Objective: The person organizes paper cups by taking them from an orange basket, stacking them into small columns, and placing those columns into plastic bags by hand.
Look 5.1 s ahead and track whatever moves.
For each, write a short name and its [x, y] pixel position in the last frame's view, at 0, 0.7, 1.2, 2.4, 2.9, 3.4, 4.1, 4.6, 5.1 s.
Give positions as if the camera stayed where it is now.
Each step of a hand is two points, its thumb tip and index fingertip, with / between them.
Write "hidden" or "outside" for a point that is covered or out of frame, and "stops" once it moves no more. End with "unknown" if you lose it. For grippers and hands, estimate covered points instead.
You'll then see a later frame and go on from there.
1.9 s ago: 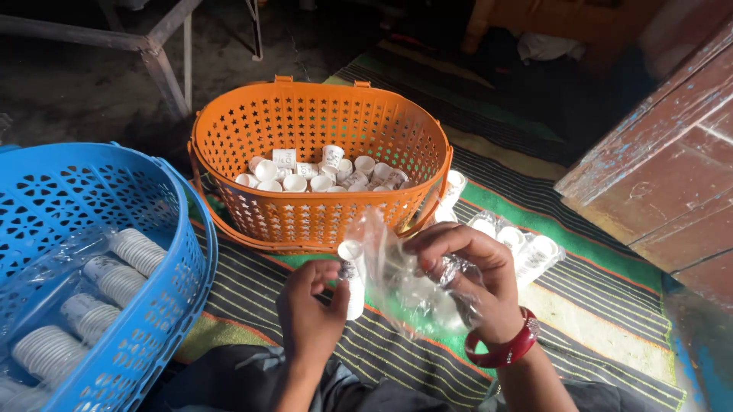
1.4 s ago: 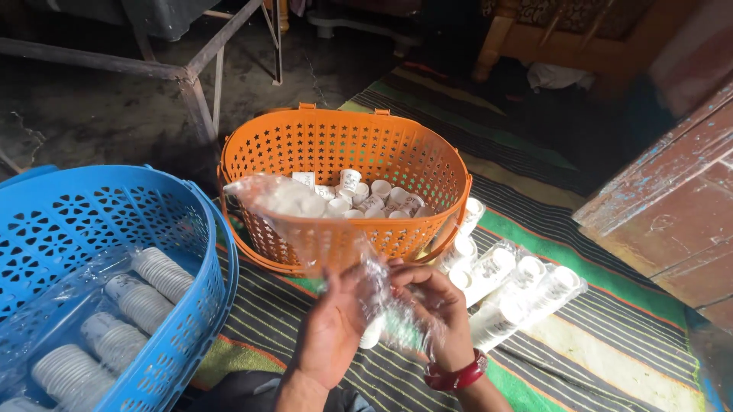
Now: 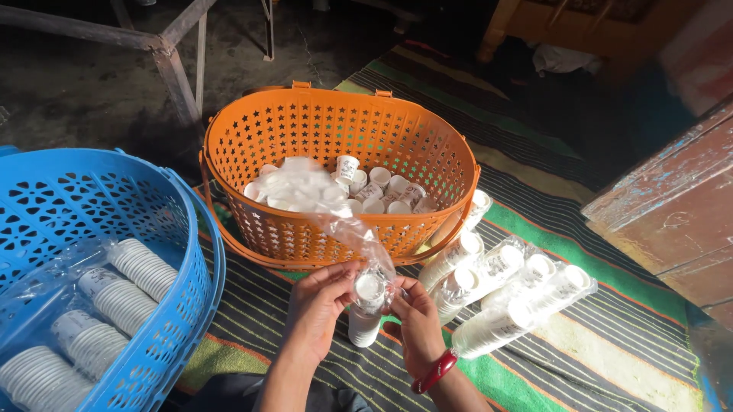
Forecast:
clear plastic sleeve bag: [338, 227] [323, 224] [323, 226] [381, 280] [371, 307] [373, 314] [341, 312] [365, 313] [362, 318]
tall stack of paper cups: [366, 311] [366, 311] [366, 311] [365, 315] [371, 316] [370, 321] [348, 316] [368, 319] [362, 326]
left hand: [347, 271]/[355, 265] [345, 279]/[340, 279] [351, 297]/[344, 283] [378, 329]/[356, 300] [365, 337]/[353, 307] [380, 330]/[364, 303] [377, 335]/[351, 302] [332, 310]/[313, 316] [360, 304]/[358, 291]
right hand: [391, 289]/[390, 283] [387, 292]/[385, 288] [388, 296]/[386, 291] [375, 328]/[379, 306] [353, 339]/[361, 301] [366, 374]/[370, 309] [347, 350]/[348, 312] [375, 335]/[385, 291] [374, 326]/[379, 284]

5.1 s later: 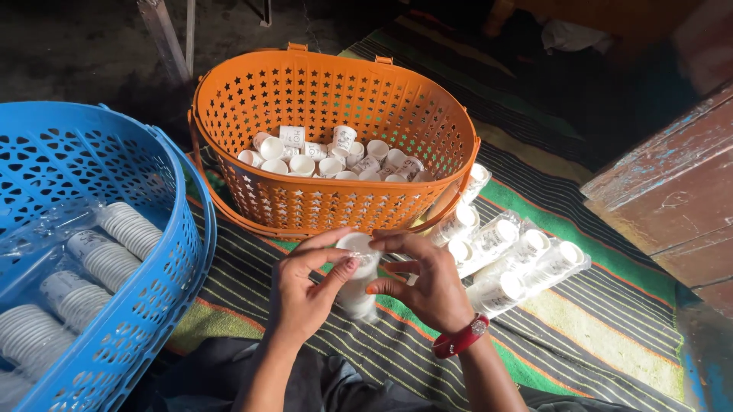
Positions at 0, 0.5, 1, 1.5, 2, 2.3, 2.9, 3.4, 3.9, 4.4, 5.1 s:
clear plastic sleeve bag: [356, 277] [349, 285] [367, 282] [353, 266] [353, 268] [357, 274] [338, 252] [430, 257] [650, 183] [506, 196] [500, 198]
tall stack of paper cups: [356, 277] [349, 290] [367, 291] [349, 276] [351, 274] [355, 278] [338, 252] [430, 257] [647, 183] [507, 195] [501, 197]
left hand: [355, 264]/[353, 252] [349, 255]/[346, 249] [354, 264]/[351, 262] [337, 256]/[332, 243] [344, 293]/[342, 268] [357, 297]/[356, 265] [300, 234]/[280, 209] [354, 246]/[356, 245] [365, 256]/[364, 253] [361, 258]/[360, 255] [374, 261]/[368, 257]
right hand: [368, 285]/[374, 245] [359, 275]/[373, 255] [374, 265]/[381, 252] [377, 262]/[382, 250] [358, 281]/[356, 260] [367, 275]/[370, 258] [362, 289]/[386, 233] [430, 279]/[467, 206] [676, 175]/outside [515, 187]/[530, 156] [502, 191]/[517, 169]

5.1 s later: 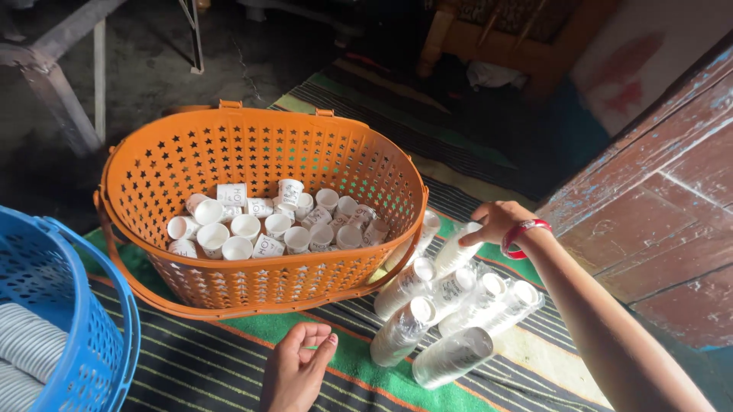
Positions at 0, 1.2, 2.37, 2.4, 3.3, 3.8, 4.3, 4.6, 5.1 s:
clear plastic sleeve bag: [458, 248] hidden hidden hidden [434, 256] stops
tall stack of paper cups: [458, 248] hidden hidden hidden [434, 256] stops
short stack of paper cups: hidden hidden [303, 329] [304, 329] [298, 344] [301, 347] [317, 339] [318, 337] [310, 331]
white printed paper cup: [290, 192] [290, 192] [294, 189] [296, 189] [295, 328] hidden hidden hidden hidden
left hand: [334, 339]/[327, 333] [336, 330]/[324, 321] [306, 350]/[307, 306] [306, 350]/[307, 305] [343, 348]/[308, 309] [347, 355]/[313, 314] [348, 349]/[325, 319] [348, 346]/[324, 318] [342, 334]/[312, 312]
right hand: [459, 245]/[470, 220] [327, 198]/[322, 175] [296, 197]/[292, 175] [297, 199]/[295, 175] [314, 337]/[307, 319] [309, 238]/[313, 223] [317, 257]/[312, 250] [316, 254]/[304, 249] [315, 227]/[294, 180]

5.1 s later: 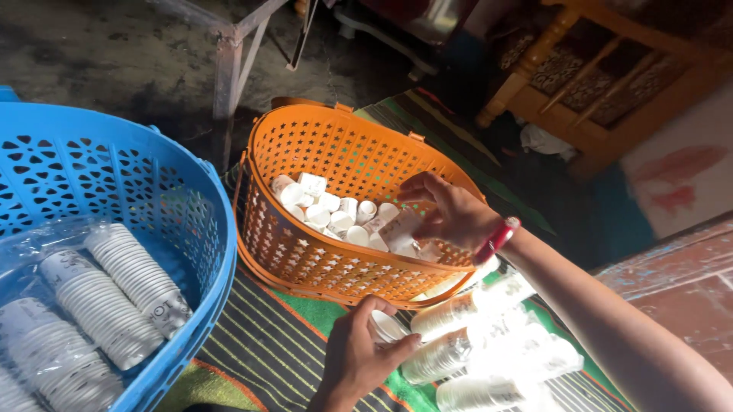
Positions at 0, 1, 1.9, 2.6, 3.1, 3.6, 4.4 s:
short stack of paper cups: [386, 330] [393, 338] [379, 332] [379, 332] [380, 334] [379, 331] [405, 348]
white printed paper cup: [401, 229] [405, 318] hidden hidden hidden hidden hidden
left hand: [418, 341]/[390, 313] [425, 349]/[397, 302] [407, 337]/[384, 311] [406, 339]/[383, 313] [409, 341]/[384, 312] [409, 340]/[383, 312] [441, 373]/[414, 308]
right hand: [412, 238]/[402, 192] [412, 334]/[392, 272] [374, 272]/[363, 255] [367, 275]/[355, 272] [354, 270]/[346, 268] [358, 258]/[355, 249] [401, 372]/[420, 328]

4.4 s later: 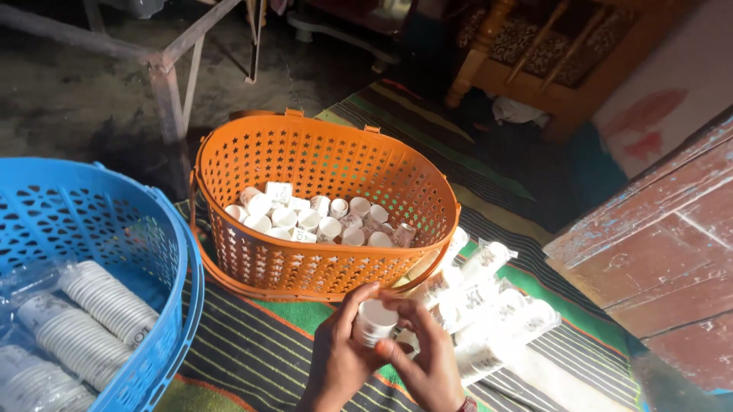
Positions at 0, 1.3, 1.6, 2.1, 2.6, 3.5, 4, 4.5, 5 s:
short stack of paper cups: [374, 323] [376, 309] [373, 310] [375, 307] [375, 311] [370, 301] [366, 304] stops
white printed paper cup: hidden hidden hidden [352, 195] [385, 280] hidden hidden hidden hidden
white printed paper cup: hidden hidden hidden hidden hidden hidden [315, 233] [382, 227] [377, 284]
left hand: [408, 339]/[376, 285] [320, 266]/[329, 261] [339, 262]/[345, 254] [355, 195]/[349, 194] [380, 295]/[409, 264] [290, 267]/[306, 262] [321, 247]/[316, 227] [393, 245]/[388, 204] [381, 300]/[381, 258]
right hand: [375, 345]/[388, 302] [361, 330]/[376, 286] [360, 332]/[375, 287] [362, 317]/[372, 286] [362, 325]/[374, 280] [359, 316]/[366, 278] [357, 316]/[362, 279] [359, 316]/[367, 277] [357, 318]/[370, 276]

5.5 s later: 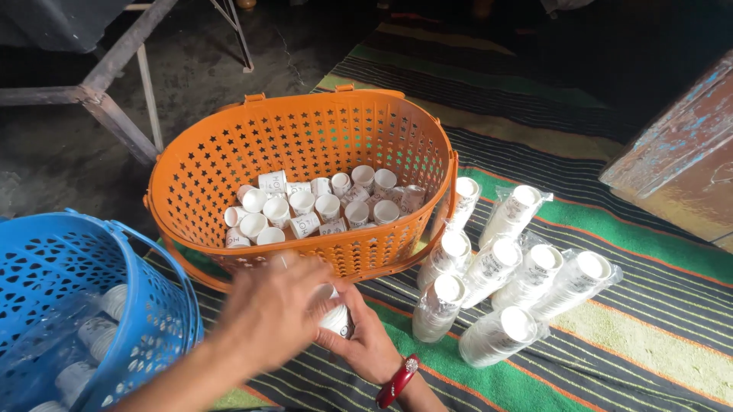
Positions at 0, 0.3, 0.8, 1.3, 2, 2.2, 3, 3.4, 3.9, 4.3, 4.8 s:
white printed paper cup: hidden hidden [273, 192] [295, 237] hidden hidden hidden hidden hidden hidden hidden
white printed paper cup: hidden hidden hidden hidden hidden hidden [299, 189] [315, 283] hidden hidden hidden
left hand: [341, 301]/[324, 266] [252, 206]/[259, 191] [261, 203]/[256, 198] [303, 252]/[304, 206] [348, 333]/[339, 281] [322, 200]/[310, 194] [289, 188]/[294, 169] [303, 282]/[313, 254] [325, 208]/[324, 206] [288, 253]/[288, 242] [270, 262]/[270, 255]

